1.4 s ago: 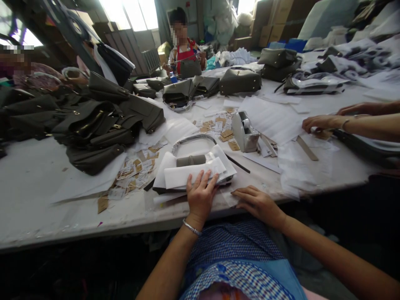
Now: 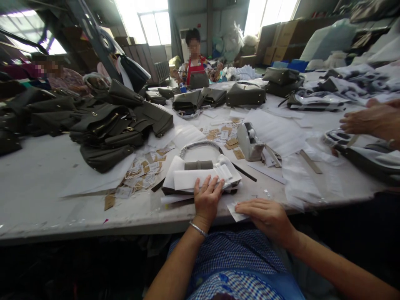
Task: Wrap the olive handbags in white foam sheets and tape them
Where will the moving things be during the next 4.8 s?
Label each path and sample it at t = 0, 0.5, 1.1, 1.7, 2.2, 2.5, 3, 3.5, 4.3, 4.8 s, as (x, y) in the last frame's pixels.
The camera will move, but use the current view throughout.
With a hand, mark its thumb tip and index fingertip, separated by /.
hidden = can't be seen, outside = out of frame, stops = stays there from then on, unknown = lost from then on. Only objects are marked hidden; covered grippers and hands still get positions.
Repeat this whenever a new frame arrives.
translucent white foam strip: (234, 208) (224, 175) (222, 172) (223, 173) stops
piece of clear tape: hidden hidden hidden hidden (256, 136) (266, 149) (266, 152) (259, 169) (217, 173) (217, 173)
right hand: (247, 211)/(235, 211) (221, 170)/(220, 172) (217, 174)/(219, 172) (256, 132)/(255, 137) (259, 125)/(258, 132) (268, 150)/(267, 155) (265, 154)/(266, 159) (263, 170)/(261, 173) (221, 173)/(221, 171) (220, 173)/(219, 170)

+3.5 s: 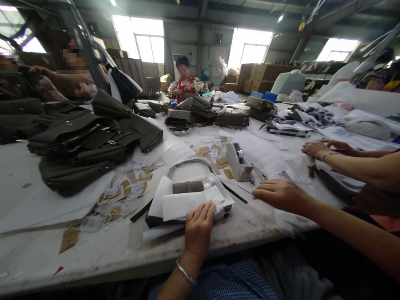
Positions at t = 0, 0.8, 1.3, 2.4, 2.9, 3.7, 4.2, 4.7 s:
translucent white foam strip: (216, 198) (208, 198) (207, 196) (209, 195) (222, 192) stops
piece of clear tape: (252, 194) (209, 196) (209, 197) (208, 195) (209, 194) hidden hidden hidden
right hand: (256, 196)/(254, 199) (214, 197)/(213, 195) (213, 197)/(211, 193) (207, 192)/(206, 184) (206, 193)/(205, 187) (218, 214)/(210, 196) (220, 212)/(209, 206) (226, 226)/(216, 215)

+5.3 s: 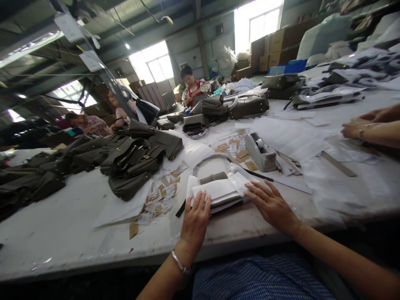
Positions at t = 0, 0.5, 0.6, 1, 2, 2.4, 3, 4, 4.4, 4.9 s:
olive handbag wrapped in white foam: (215, 187) (215, 188) (214, 188) (211, 186) (214, 185) (214, 185) (204, 176) (225, 195) stops
translucent white foam strip: hidden hidden hidden (336, 182) (335, 187) (282, 227) (224, 225) (208, 184) (205, 176) (194, 175)
left hand: (206, 209)/(210, 197) (204, 209)/(208, 196) (203, 210)/(205, 196) (211, 214)/(202, 198) (208, 212)/(204, 197) (208, 211)/(203, 197) (197, 204)/(186, 192) (220, 225)/(227, 213) stops
right hand: (257, 201)/(243, 195) (235, 207)/(234, 203) (226, 209)/(223, 200) (217, 208)/(214, 196) (334, 173)/(328, 173) (280, 214)/(272, 212) (220, 223)/(209, 205) unknown

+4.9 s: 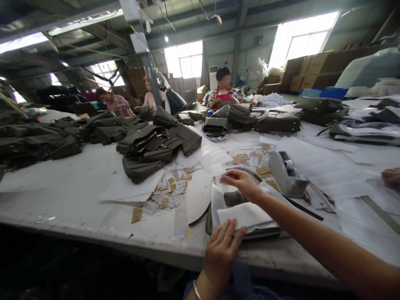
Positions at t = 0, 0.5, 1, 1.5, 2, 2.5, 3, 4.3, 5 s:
olive handbag wrapped in white foam: (241, 209) (244, 210) (242, 214) (240, 211) (237, 208) (234, 210) (233, 212) (239, 205) (239, 203)
translucent white foam strip: (221, 179) (225, 179) (215, 182) (204, 184) (193, 186) (193, 186) (193, 186) (221, 182) (209, 186)
left hand: (237, 241)/(246, 228) (237, 240)/(245, 228) (248, 241)/(249, 228) (247, 242)/(246, 227) (247, 243)/(246, 227) (243, 239)/(243, 224) (242, 241)/(242, 225) (238, 236)/(245, 223) (240, 236)/(246, 223)
right hand: (223, 178)/(223, 178) (227, 182)/(227, 175) (218, 207)/(208, 206) (224, 203)/(215, 201) (211, 200)/(212, 194) (210, 198)/(209, 190) (212, 231)/(197, 226) (227, 191)/(229, 187) (204, 186)/(207, 184)

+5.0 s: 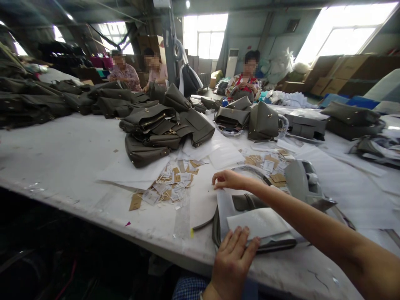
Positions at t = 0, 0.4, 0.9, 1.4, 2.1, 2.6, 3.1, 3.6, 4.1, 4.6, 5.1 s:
olive handbag wrapped in white foam: (254, 214) (256, 214) (260, 221) (269, 225) (273, 228) (275, 230) (266, 227) (258, 217) (264, 219) (265, 225) (263, 226)
translucent white foam strip: (222, 188) (229, 184) (232, 185) (245, 209) (265, 257) (271, 278) (257, 248) (249, 247) (255, 261) (253, 251) (253, 255)
left hand: (252, 253)/(260, 240) (252, 253)/(260, 239) (254, 258)/(265, 249) (254, 255)/(263, 246) (252, 263)/(258, 249) (248, 258)/(257, 245) (246, 258)/(253, 250) (246, 254)/(252, 250) (247, 256)/(252, 252) stops
right hand: (214, 186)/(217, 183) (230, 178)/(238, 188) (225, 172)/(231, 179) (245, 211)/(239, 207) (263, 253)/(257, 253) (270, 276)/(258, 273) (253, 214)/(247, 206) (230, 204)/(231, 207) (241, 230)/(232, 225) (235, 204)/(234, 201) (233, 209)/(228, 207)

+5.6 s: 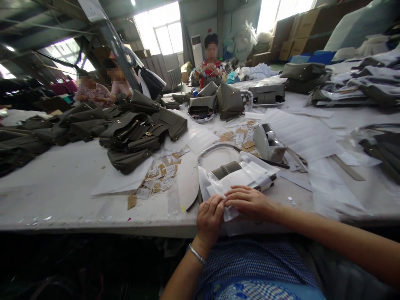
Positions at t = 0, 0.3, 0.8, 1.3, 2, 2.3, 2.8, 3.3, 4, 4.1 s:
translucent white foam strip: (226, 204) (227, 208) (227, 209) (231, 217) (226, 203) (227, 218) (235, 226) (238, 230) (219, 193) (219, 193)
right hand: (236, 211)/(225, 206) (236, 213)/(232, 216) (238, 216)/(234, 216) (248, 227)/(241, 220) (232, 207)/(227, 199) (244, 231)/(234, 225) (244, 232)/(237, 234) (253, 233)/(241, 236) (220, 192)/(222, 191) (220, 192)/(222, 190)

